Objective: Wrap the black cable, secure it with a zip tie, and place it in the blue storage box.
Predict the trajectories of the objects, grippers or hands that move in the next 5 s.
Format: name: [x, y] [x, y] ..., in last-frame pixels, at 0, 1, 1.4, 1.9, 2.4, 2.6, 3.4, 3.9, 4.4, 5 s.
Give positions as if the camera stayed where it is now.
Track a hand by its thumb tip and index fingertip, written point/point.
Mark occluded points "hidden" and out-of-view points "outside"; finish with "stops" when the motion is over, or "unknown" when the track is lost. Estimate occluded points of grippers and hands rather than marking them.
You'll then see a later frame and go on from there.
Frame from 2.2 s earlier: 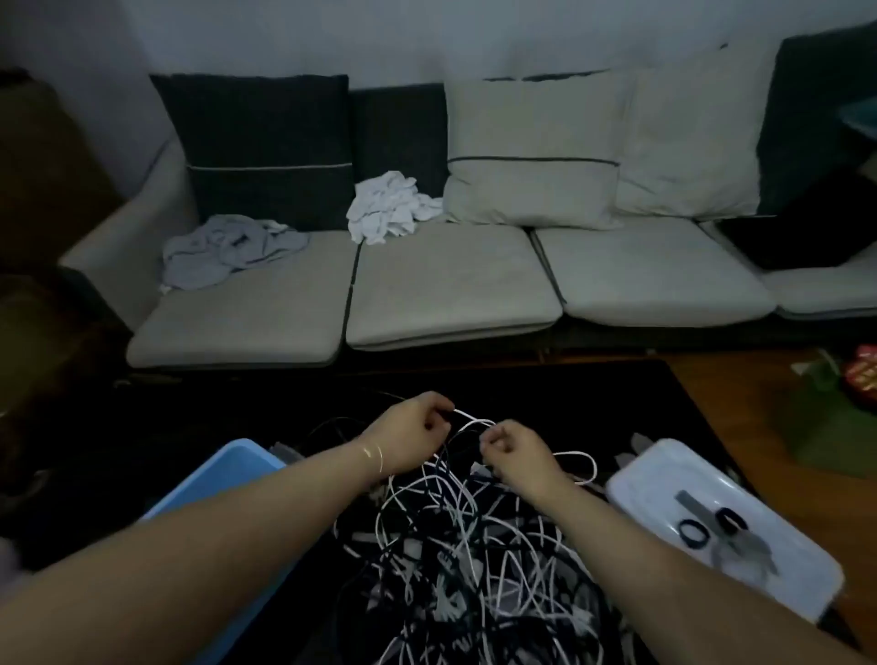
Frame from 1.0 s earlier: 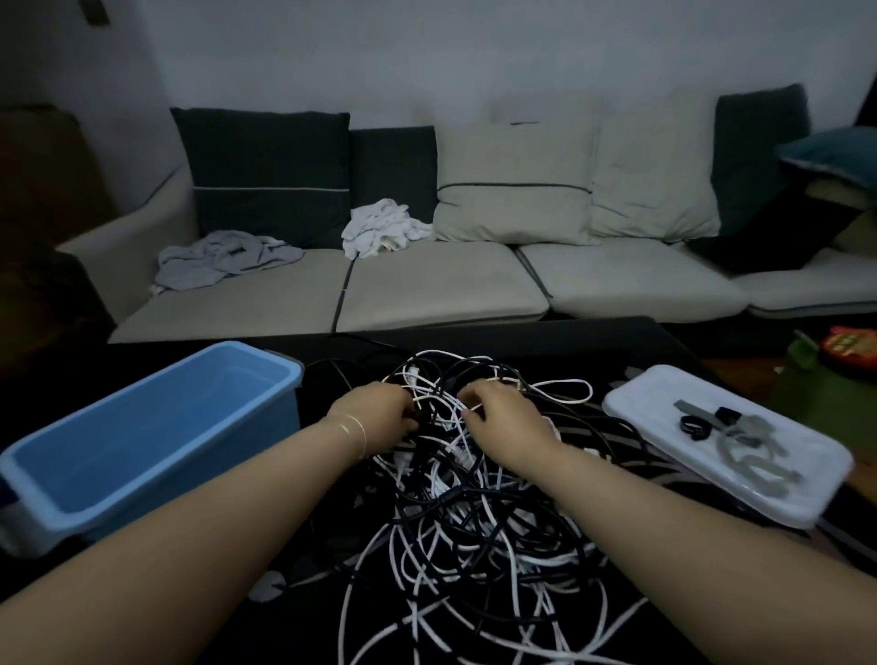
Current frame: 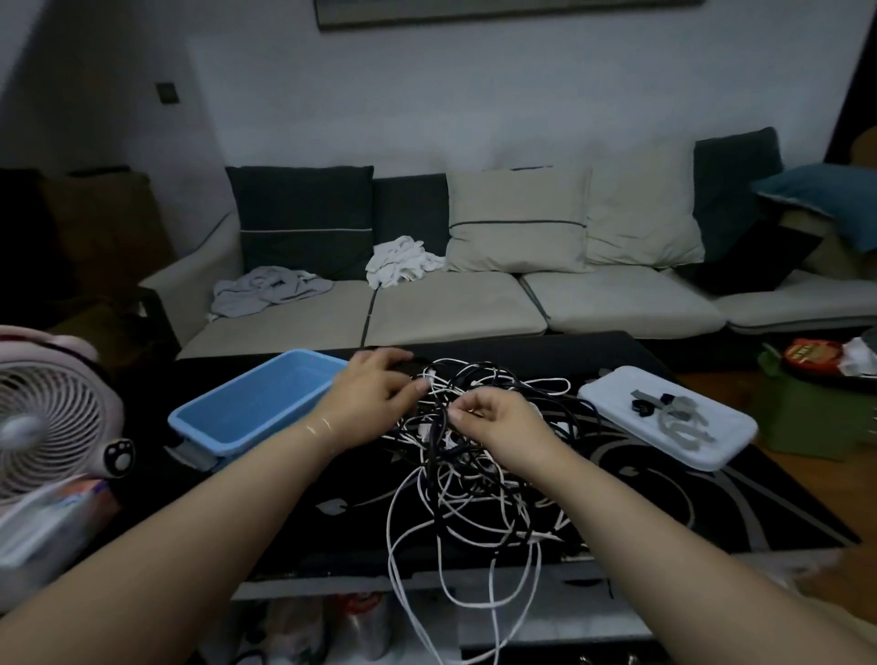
black cable: [445, 473] [517, 486] [537, 509] [519, 499] [526, 509] [525, 514] [511, 541] [531, 537] [526, 558] [492, 514]
left hand: [432, 378]/[413, 409] [493, 438]/[502, 466] [510, 446]/[532, 487] [465, 439]/[483, 456] [515, 433]/[534, 469] [504, 431]/[531, 454] [473, 413]/[503, 440] [527, 460]/[544, 493] [557, 465]/[591, 515] [477, 426]/[502, 427]
right hand: [447, 410]/[450, 415] [557, 446]/[548, 458] [561, 438]/[552, 447] [549, 457]/[553, 476] [542, 420]/[555, 443] [543, 424]/[548, 451] [516, 517]/[501, 502] [530, 498]/[552, 506] [556, 457]/[542, 481] [509, 511]/[489, 482]

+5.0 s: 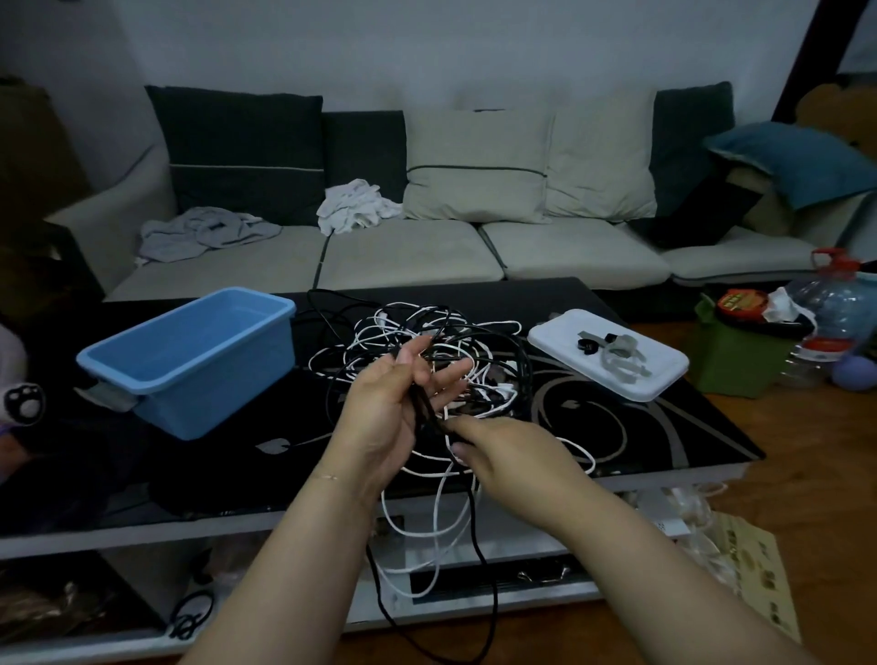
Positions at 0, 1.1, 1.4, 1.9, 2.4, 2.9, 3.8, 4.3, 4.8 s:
black cable: [432, 439] [457, 461] [430, 431] [441, 417] [471, 434] [470, 457] [426, 430] [460, 428] [487, 443]
left hand: [418, 351]/[444, 352] [459, 367]/[492, 400] [387, 339]/[430, 329] [445, 367]/[453, 364] [509, 420]/[487, 440] [487, 385]/[533, 404] [405, 350]/[447, 350] [488, 399]/[469, 410] [522, 432]/[522, 442]
right hand: [449, 435]/[431, 409] [487, 392]/[462, 398] [451, 445]/[452, 439] [434, 458]/[447, 458] [489, 417]/[491, 409] [494, 377]/[507, 393] [451, 445]/[433, 417] [470, 442]/[485, 443] [509, 385]/[516, 398]

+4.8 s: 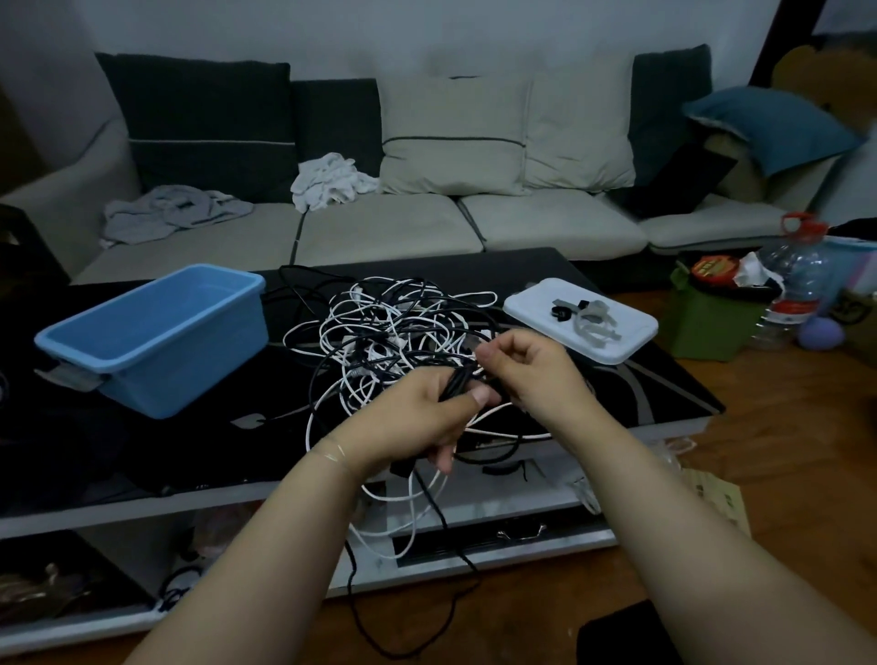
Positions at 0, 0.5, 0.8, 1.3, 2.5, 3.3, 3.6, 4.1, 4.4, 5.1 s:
black cable: [452, 404] [422, 414] [414, 399] [406, 379] [436, 420] [387, 368] [431, 403] [446, 395] [444, 400] [408, 390]
left hand: [485, 392]/[488, 402] [427, 337]/[475, 363] [400, 329]/[434, 330] [414, 342]/[430, 341] [441, 345]/[479, 377] [403, 333]/[400, 327] [435, 339]/[457, 394] [455, 348]/[489, 392] [429, 345]/[485, 371] [383, 330]/[432, 328]
right hand: [474, 348]/[480, 360] [468, 357]/[456, 374] [433, 407]/[426, 393] [432, 431]/[418, 415] [457, 354]/[446, 369] [409, 423]/[428, 442] [429, 397]/[450, 396] [465, 350]/[462, 360] [460, 330]/[453, 362] [434, 378]/[418, 389]

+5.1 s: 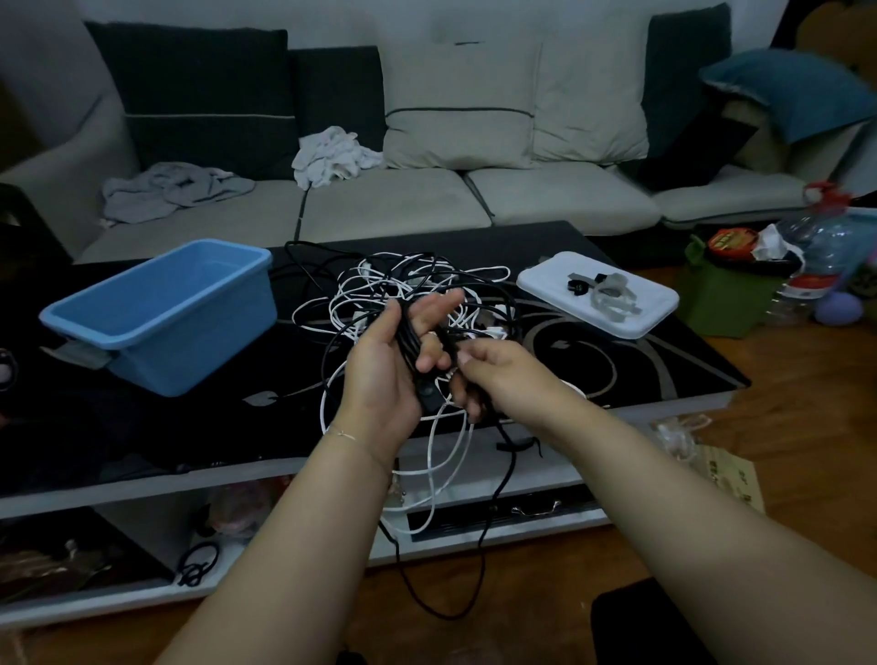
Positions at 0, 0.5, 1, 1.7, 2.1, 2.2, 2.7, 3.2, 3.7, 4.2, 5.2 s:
black cable: [428, 363] [419, 340] [472, 367] [468, 361] [441, 356] [443, 356] [430, 349] [433, 335] [479, 367] [461, 355] [438, 340]
left hand: [401, 300]/[452, 299] [443, 309]/[440, 325] [535, 378]/[476, 389] [450, 311]/[510, 342] [406, 301]/[477, 315] [407, 297]/[483, 306] [406, 293]/[439, 293] [468, 311]/[452, 327] [467, 313]/[512, 372] [440, 301]/[503, 321] [485, 327]/[455, 349]
right hand: [454, 351]/[438, 363] [431, 402]/[434, 400] [466, 374]/[494, 362] [491, 310]/[487, 335] [470, 335]/[453, 341] [464, 344]/[446, 346] [447, 398]/[436, 378] [454, 377]/[458, 390] [495, 310]/[499, 314] [491, 319]/[488, 331] [456, 412]/[436, 399]

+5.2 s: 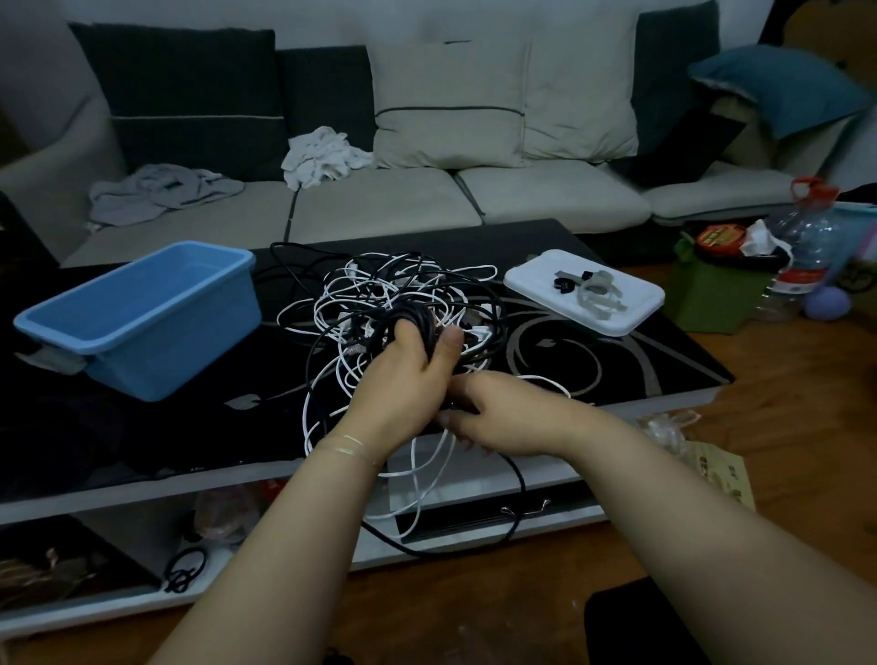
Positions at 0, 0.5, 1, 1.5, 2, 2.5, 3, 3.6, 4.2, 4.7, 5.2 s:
black cable: [415, 340] [457, 373] [450, 382] [445, 370] [409, 341] [408, 331] [470, 369] [463, 366] [424, 351] [411, 329] [425, 337]
left hand: [459, 327]/[434, 349] [498, 402]/[482, 392] [468, 334]/[496, 366] [420, 307]/[443, 336] [425, 313]/[426, 304] [443, 304]/[430, 314] [513, 381]/[508, 374] [474, 326]/[481, 361] [444, 318]/[463, 298] [440, 308]/[436, 298] [464, 313]/[449, 334]
right hand: [434, 413]/[415, 399] [462, 364]/[471, 333] [477, 325]/[485, 332] [475, 331]/[466, 344] [448, 406]/[432, 377] [452, 409]/[439, 416] [475, 348]/[503, 342] [485, 308]/[494, 341] [451, 382]/[442, 396] [431, 404]/[459, 425] [440, 387]/[451, 419]

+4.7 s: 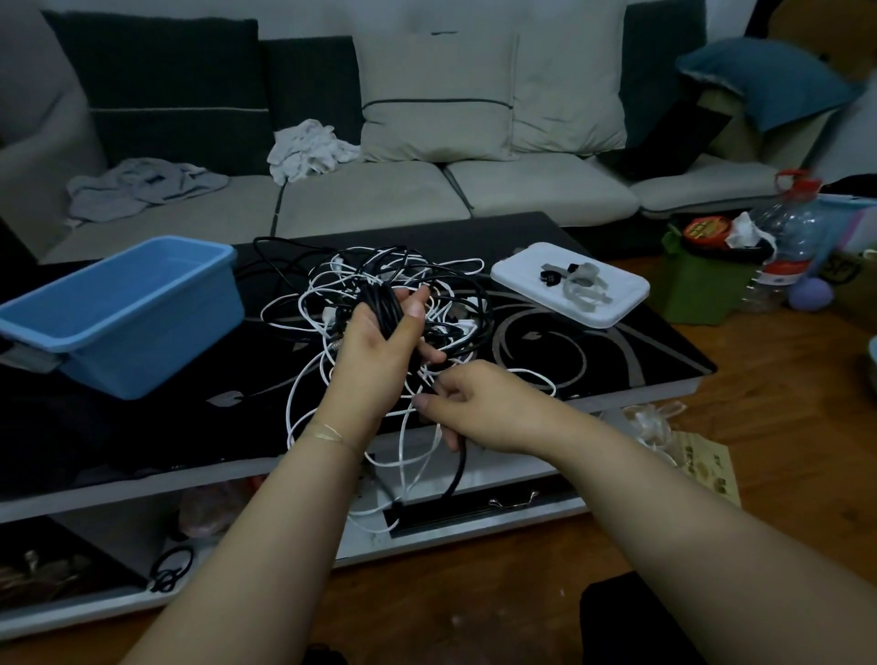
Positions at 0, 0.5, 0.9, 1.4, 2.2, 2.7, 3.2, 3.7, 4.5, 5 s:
black cable: [391, 322] [405, 330] [443, 361] [441, 362] [395, 328] [416, 346] [437, 370] [427, 353] [435, 380] [433, 387]
left hand: [420, 300]/[417, 291] [443, 305]/[430, 327] [493, 384]/[467, 377] [469, 335]/[486, 346] [408, 295]/[417, 282] [454, 325]/[433, 348] [484, 357]/[461, 385] [439, 316]/[438, 347] [439, 298]/[450, 364] [430, 302]/[441, 363]
right hand: [412, 398]/[440, 418] [420, 380]/[431, 412] [454, 344]/[487, 359] [468, 306]/[477, 332] [433, 385]/[418, 371] [443, 411]/[447, 419] [422, 415]/[468, 355] [484, 333]/[490, 338] [458, 302]/[445, 332] [447, 314]/[446, 348]

